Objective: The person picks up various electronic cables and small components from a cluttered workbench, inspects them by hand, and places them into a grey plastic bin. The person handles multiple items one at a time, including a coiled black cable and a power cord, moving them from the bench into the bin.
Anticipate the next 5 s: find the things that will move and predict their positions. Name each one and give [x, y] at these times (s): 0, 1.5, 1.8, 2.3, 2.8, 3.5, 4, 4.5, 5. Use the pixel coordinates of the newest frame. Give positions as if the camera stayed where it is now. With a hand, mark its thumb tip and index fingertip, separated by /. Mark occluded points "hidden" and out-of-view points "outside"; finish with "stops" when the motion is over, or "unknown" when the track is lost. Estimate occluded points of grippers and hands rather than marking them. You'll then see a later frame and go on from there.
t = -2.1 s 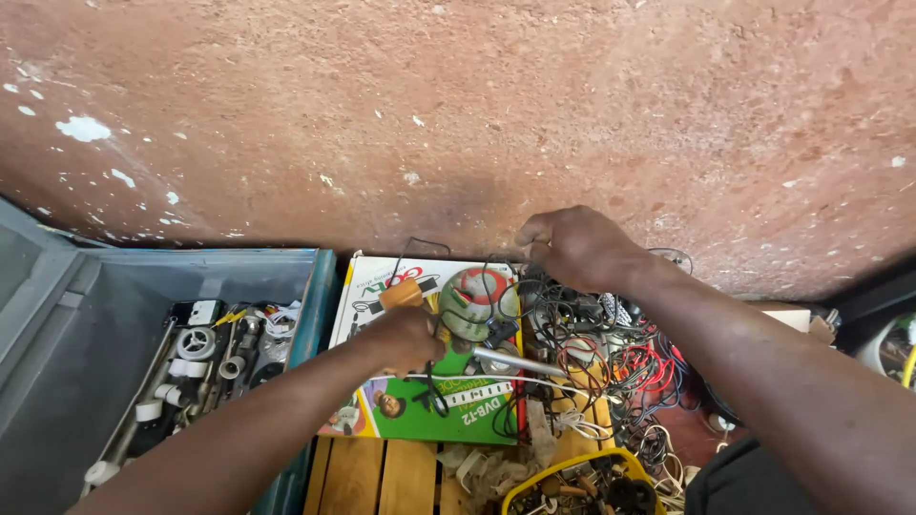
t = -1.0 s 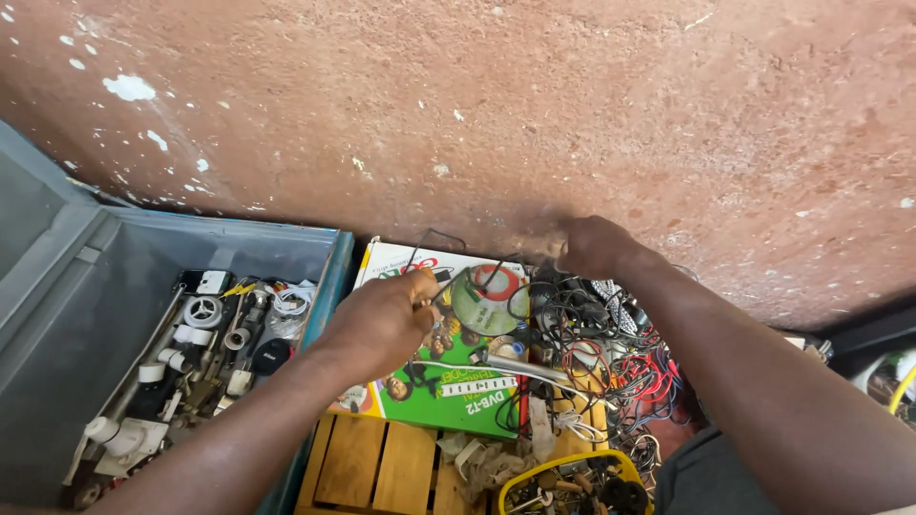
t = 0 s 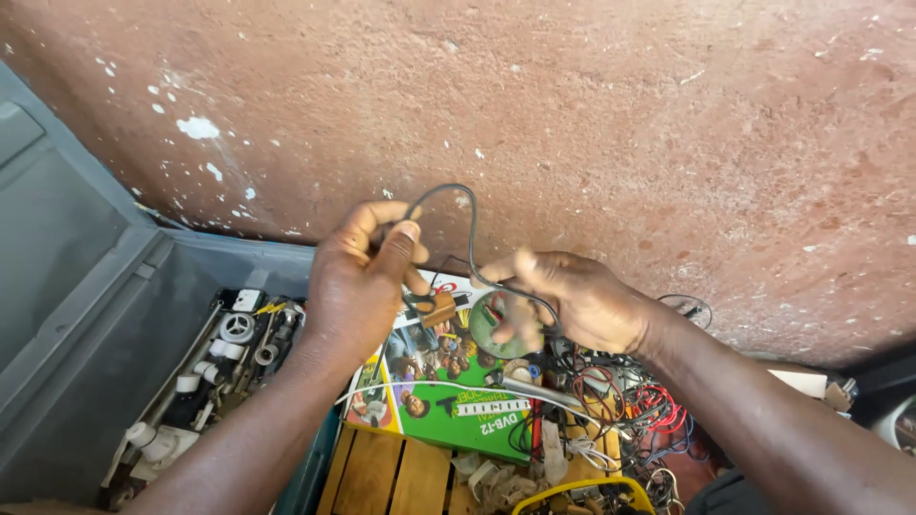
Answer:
short thick black cable: [467, 229] [548, 258] [529, 253] [502, 241] [553, 285] [516, 266] [509, 267] [509, 282] [356, 379]
left hand: [407, 228]/[417, 216] [510, 294]/[537, 308] [507, 269]/[533, 291] [504, 267]/[505, 265] [520, 305]/[523, 341] [511, 255]/[511, 271] [511, 244]/[507, 263] [514, 254]/[514, 272] [221, 263]/[239, 287]
right hand: [526, 251]/[477, 284] [580, 232]/[571, 222] [533, 265]/[507, 258] [492, 341]/[517, 337] [552, 290]/[536, 279] [534, 269]/[511, 231] [547, 259]/[537, 242] [566, 271]/[552, 252] [526, 354]/[523, 357]

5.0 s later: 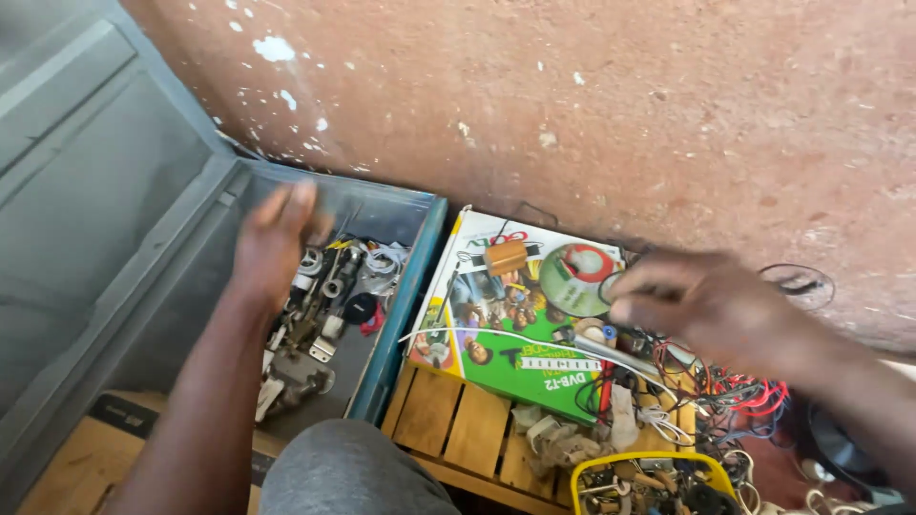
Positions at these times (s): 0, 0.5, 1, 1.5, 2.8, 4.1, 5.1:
short thick black cable: [425, 317] [370, 343] [401, 321] [337, 338] hidden hidden hidden
left hand: [303, 188]/[318, 214] [366, 324]/[373, 332] [397, 321]/[392, 322] [447, 364]/[452, 348] [551, 263]/[567, 261] [533, 355]/[581, 347] [586, 284]/[580, 267]
right hand: [615, 309]/[610, 312] [540, 430]/[534, 427] [510, 389]/[529, 393] [489, 340]/[482, 298] [666, 252]/[655, 246] [661, 245]/[644, 242] [638, 268]/[621, 245]

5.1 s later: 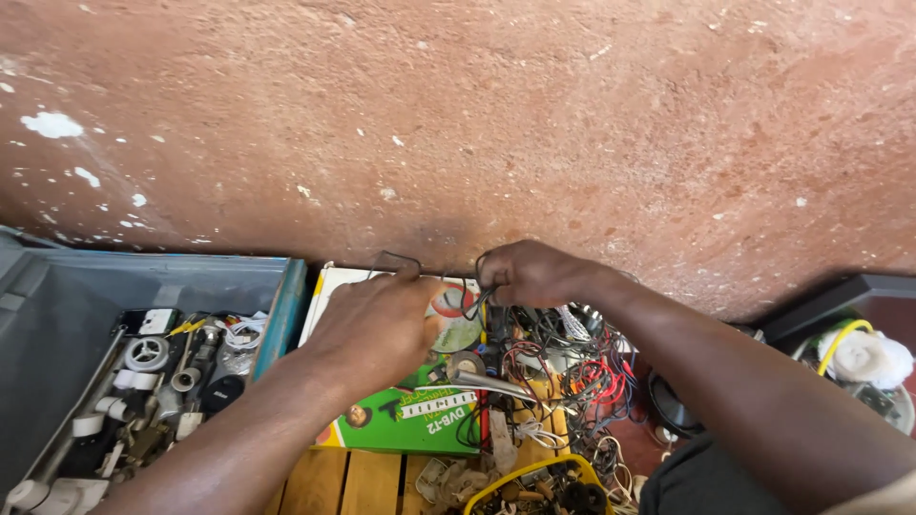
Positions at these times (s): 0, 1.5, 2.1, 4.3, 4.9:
long thin black cord with plugs: [474, 290] [502, 220] [476, 242] [409, 325] [443, 326]
left hand: [439, 325]/[434, 309] [392, 172]/[401, 199] [358, 218]/[365, 204] [328, 335]/[342, 332] [409, 358]/[412, 360]
right hand: [492, 297]/[476, 278] [513, 232]/[516, 246] [600, 221]/[595, 215] outside [800, 416]/[770, 397]

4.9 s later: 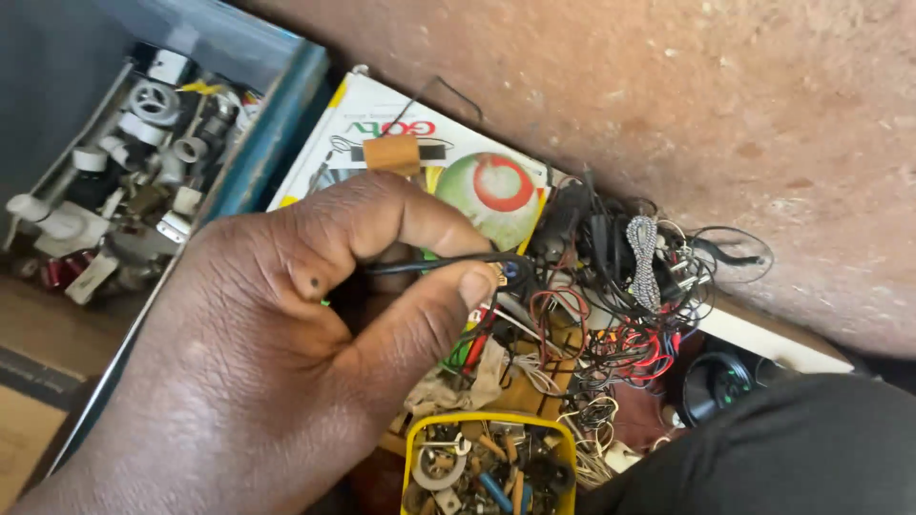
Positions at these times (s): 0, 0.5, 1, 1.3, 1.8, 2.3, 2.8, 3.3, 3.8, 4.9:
long thin black cord with plugs: [465, 266] [468, 349] [463, 325] [360, 294] [564, 93] [409, 195] [400, 220] [369, 334] [415, 323] [328, 322]
left hand: [388, 302]/[398, 297] [471, 337]/[460, 332] [517, 283]/[522, 281] [335, 212]/[365, 95] [279, 240]/[250, 289] [339, 276]/[384, 277] [330, 391]/[426, 363] [341, 283]/[393, 259] [399, 367]/[454, 380] [249, 406]/[354, 375]

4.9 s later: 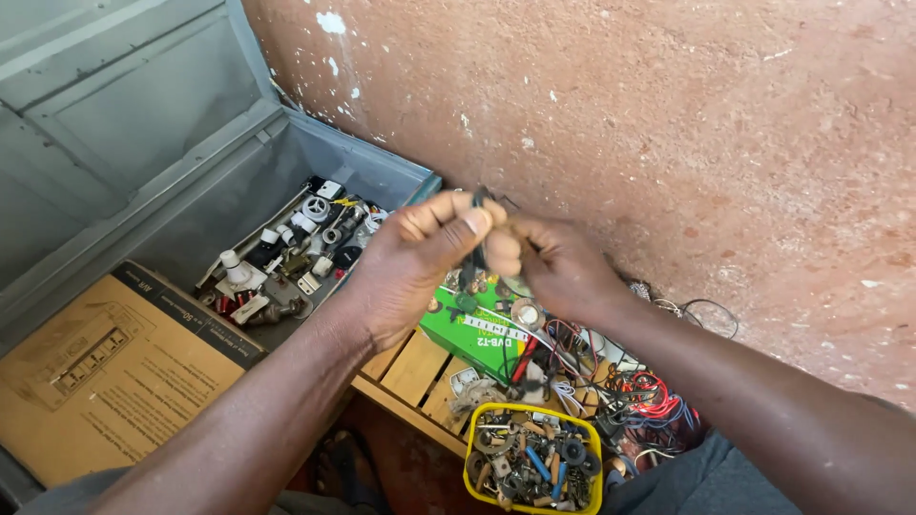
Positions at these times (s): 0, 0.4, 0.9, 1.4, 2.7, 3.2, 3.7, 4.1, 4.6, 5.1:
long thin black cord with plugs: [478, 236] [462, 224] [486, 238] [468, 247] [471, 251] [452, 234] [479, 232] [480, 245] [473, 267] [464, 260]
left hand: [484, 209]/[504, 219] [465, 208]/[479, 189] [486, 230]/[517, 236] [477, 251]/[491, 242] [446, 230]/[471, 238] [418, 219]/[442, 223] [440, 233]/[452, 229] [454, 247]/[474, 253] [463, 247]/[481, 254] [458, 238]/[479, 246]
right hand: [514, 240]/[495, 251] [466, 293]/[496, 296] [519, 214]/[493, 201] [474, 302]/[462, 291] [534, 249]/[518, 249] [522, 290]/[498, 287] [514, 260]/[504, 249] [494, 256]/[497, 249] [509, 250]/[490, 240] [497, 264]/[493, 246]

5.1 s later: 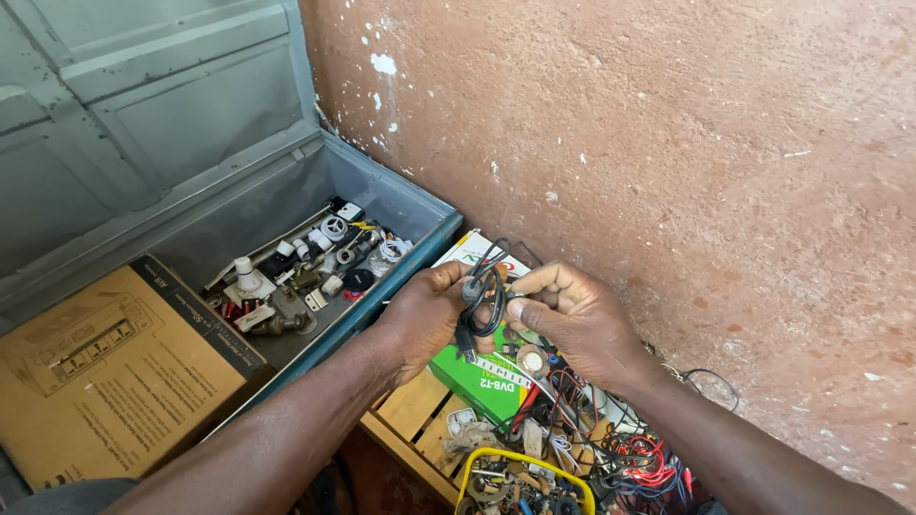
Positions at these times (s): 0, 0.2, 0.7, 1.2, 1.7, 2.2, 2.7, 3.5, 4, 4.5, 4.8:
long thin black cord with plugs: [484, 300] [479, 299] [477, 298] [477, 297] [462, 270] [460, 271] [451, 267] [489, 287] [497, 308] [490, 311] [498, 313]
left hand: [481, 279]/[499, 289] [482, 284]/[495, 294] [483, 280]/[495, 296] [482, 279]/[498, 295] [442, 252]/[462, 260] [433, 245]/[454, 251] [425, 242]/[439, 247] [479, 286]/[505, 259] [502, 303]/[524, 266] [484, 293]/[505, 271] [492, 290]/[512, 275]
right hand: [516, 309]/[512, 291] [506, 310]/[505, 278] [504, 322]/[501, 294] [499, 329]/[495, 301] [519, 312]/[513, 287] [530, 326]/[518, 313] [530, 369]/[499, 370] [497, 308]/[488, 296] [504, 315]/[511, 275] [529, 293]/[505, 298] [501, 319]/[491, 317]

